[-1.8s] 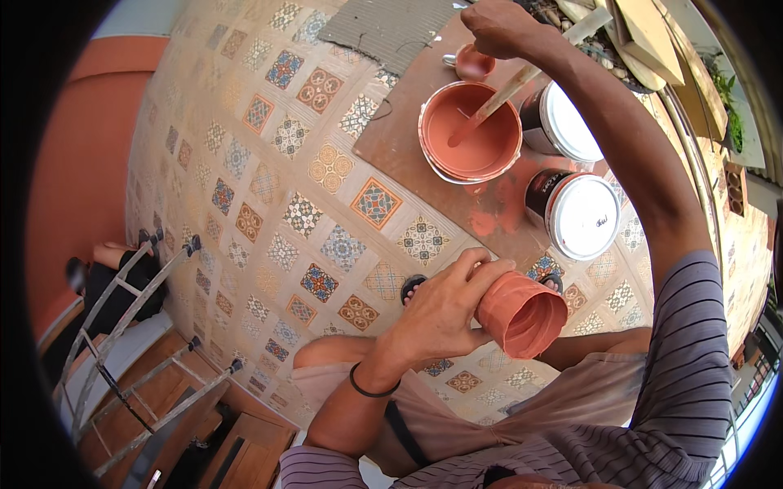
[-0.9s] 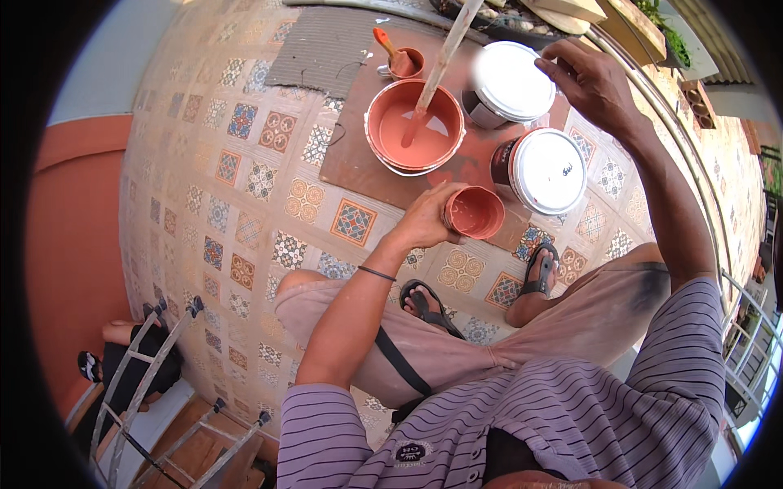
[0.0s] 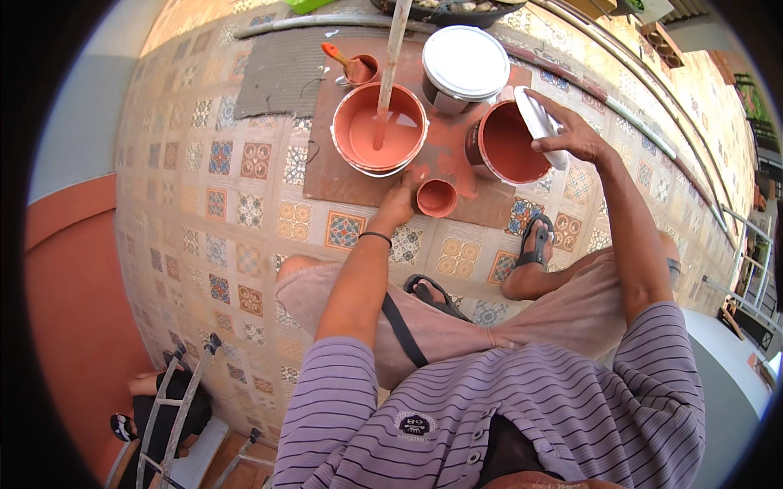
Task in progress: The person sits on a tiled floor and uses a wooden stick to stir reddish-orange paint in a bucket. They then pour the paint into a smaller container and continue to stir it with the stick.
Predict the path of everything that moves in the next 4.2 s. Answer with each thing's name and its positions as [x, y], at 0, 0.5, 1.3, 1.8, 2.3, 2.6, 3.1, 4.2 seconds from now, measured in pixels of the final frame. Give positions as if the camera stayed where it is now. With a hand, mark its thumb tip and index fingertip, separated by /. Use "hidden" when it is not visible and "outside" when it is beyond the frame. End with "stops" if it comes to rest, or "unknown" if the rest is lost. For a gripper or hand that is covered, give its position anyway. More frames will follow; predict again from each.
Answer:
long pale stirring stick: [393, 59] [393, 59] [393, 59] [402, 65] [447, 81] [463, 89] [458, 95] [499, 87]
left hand: [412, 202]/[412, 173] [319, 197]/[320, 193] [343, 140]/[362, 146] [364, 142]/[358, 148] [359, 138]/[345, 143] [357, 139]/[345, 142] [355, 145]/[342, 147] [348, 149]/[340, 145]
right hand: [536, 142]/[526, 89] [591, 99]/[587, 107] [383, 122]/[406, 90] [386, 77]/[394, 74] [411, 98]/[417, 94] [429, 95]/[433, 93] [424, 102]/[428, 104] [450, 92]/[451, 89]

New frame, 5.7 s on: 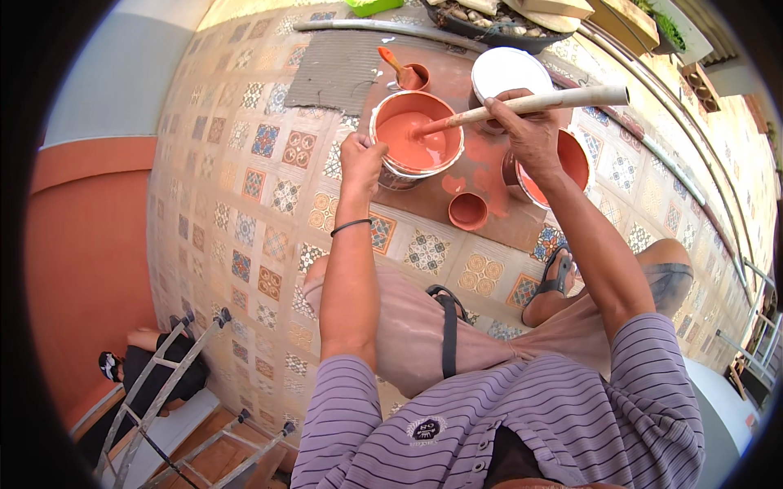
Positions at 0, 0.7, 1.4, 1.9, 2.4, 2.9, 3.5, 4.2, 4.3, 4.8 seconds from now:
white-rimmed paint mixing bucket: [416, 137] [402, 130] [402, 135] [399, 138] stops
long pale stirring stick: [520, 106] [537, 34] [480, 17] [531, 30] [424, 82] [411, 115] stops
black-labelled bucket of orange paint: [551, 167] [551, 167] [551, 167] [551, 167] [551, 167] [551, 167] [548, 164] [546, 167] [544, 170] [546, 190]
left hand: [384, 144]/[372, 142] [377, 145]/[367, 144] [380, 151]/[371, 151] [378, 150]/[373, 154] [351, 143]/[365, 147] [341, 143]/[343, 153] [493, 180]/[488, 165] [545, 210]/[514, 162] [543, 216]/[512, 167] [549, 237]/[502, 184]
right hand: [488, 101]/[491, 102] [536, 18]/[540, 19] [448, 22]/[452, 20] [517, 19]/[520, 17] [397, 82]/[405, 81] [630, 97]/[626, 106] [600, 149]/[581, 153] [581, 150]/[566, 146] [579, 151]/[563, 148] [571, 153]/[559, 155]

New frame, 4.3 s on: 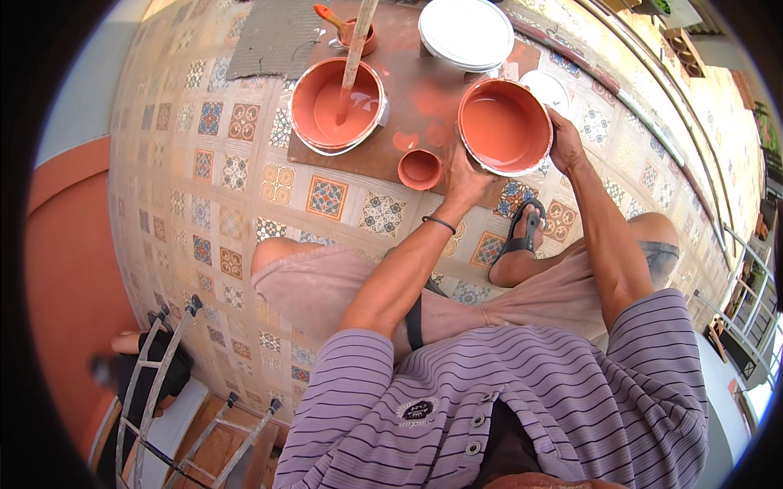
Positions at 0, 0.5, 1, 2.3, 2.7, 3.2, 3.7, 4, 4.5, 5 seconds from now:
black-labelled bucket of orange paint: [505, 127] [508, 148] [513, 152] [488, 184] [486, 184] [481, 182] stops
left hand: [506, 175]/[470, 124] [514, 197]/[460, 143] [465, 158]/[464, 148] [452, 191]/[478, 174] [459, 194]/[484, 178] [461, 192]/[488, 178] [466, 191]/[495, 179] stops
right hand: [545, 106]/[528, 102] [537, 108]/[523, 110] [540, 107]/[521, 117] [508, 130]/[497, 137] [502, 138]/[494, 137] [493, 136]/[488, 133] [488, 133]/[481, 130] [486, 127]/[480, 130] stops

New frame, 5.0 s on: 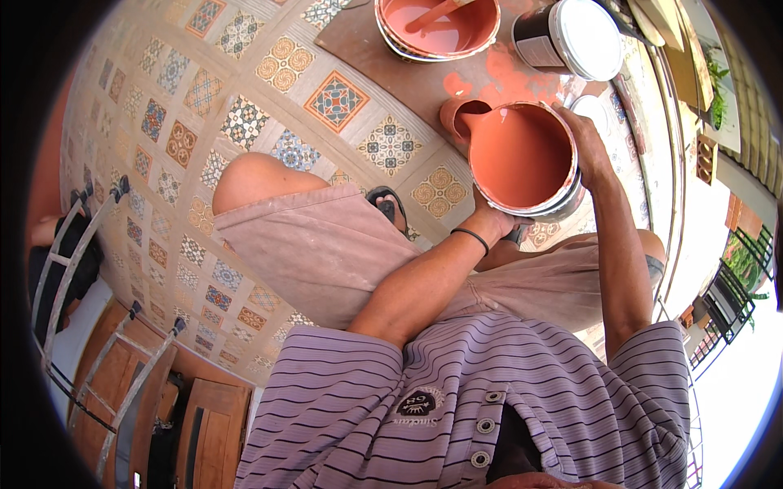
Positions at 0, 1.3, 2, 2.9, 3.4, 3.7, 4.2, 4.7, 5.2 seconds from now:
black-labelled bucket of orange paint: [525, 160] [525, 159] [524, 158] [529, 158] [529, 156] [529, 155] [533, 158] [544, 166] [544, 170]
right hand: [556, 117]/[541, 116] [553, 121]/[547, 119] [551, 120]/[545, 115] [558, 106]/[544, 106] [557, 100]/[543, 103] [558, 102]/[544, 106] [563, 110]/[546, 114] [579, 118]/[556, 116] [581, 123]/[558, 115]

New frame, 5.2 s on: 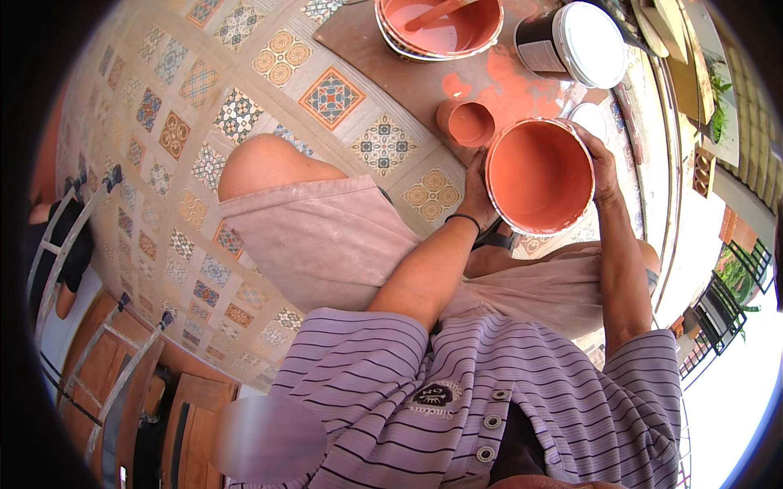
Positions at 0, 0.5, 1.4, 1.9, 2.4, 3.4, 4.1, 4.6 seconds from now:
black-labelled bucket of orange paint: [540, 176] [535, 183] [535, 181] [535, 178] [537, 171] [547, 168] [554, 134] [534, 127]
left hand: [485, 147]/[509, 146] [481, 146]/[504, 145] [480, 141]/[503, 141] [480, 141]/[503, 138] [481, 141]/[499, 143] [483, 130]/[505, 132] [490, 108]/[495, 110] [484, 162]/[485, 167]
right hand: [581, 130]/[557, 122] [569, 126]/[552, 110] [512, 149]/[508, 124] [496, 170]/[487, 145] [500, 193]/[511, 163] [609, 147]/[591, 145] [610, 119]/[587, 116] [581, 164]/[602, 111]

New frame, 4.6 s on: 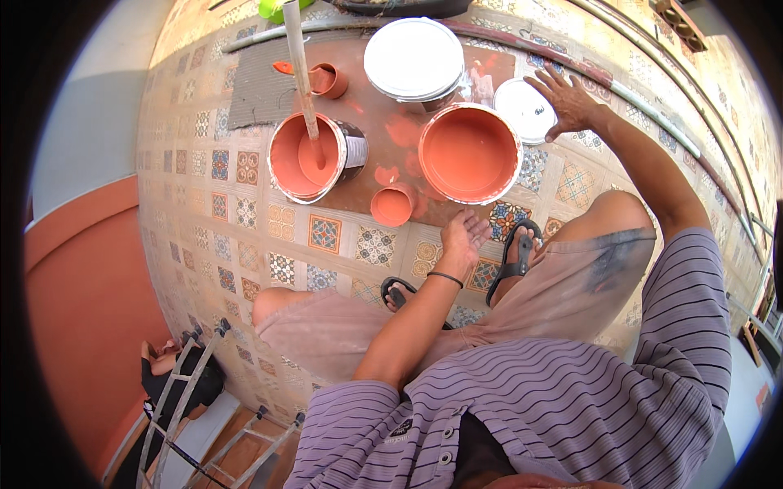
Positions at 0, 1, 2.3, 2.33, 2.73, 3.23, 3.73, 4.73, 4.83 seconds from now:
white-rimmed paint mixing bucket: [312, 156] [312, 156] [312, 156] [312, 156] [327, 143] [323, 148] [309, 193] [324, 221] [324, 222]
long pale stirring stick: [301, 71] [301, 71] [301, 71] [301, 71] [300, 106] [329, 129] [330, 143] [358, 167] [362, 165]
black-labelled bucket of orange paint: [470, 153] [464, 155] [487, 151] stops
white bucket lid with black writing: [525, 110] [522, 108] [484, 150] stops
left hand: [462, 208]/[470, 210] [433, 192]/[448, 190] [291, 200]/[300, 207] [278, 192]/[288, 202] [315, 167]/[319, 168] [303, 170]/[295, 165] [279, 203]/[270, 199] [284, 221]/[277, 215] [285, 222]/[277, 216]
right hand: [552, 140]/[526, 76] [529, 141]/[520, 81] [358, 101]/[379, 81] [337, 91]/[365, 76] [293, 100]/[311, 93] [323, 127]/[335, 107] [326, 141]/[329, 126] [359, 152]/[358, 141] [359, 153]/[358, 142]

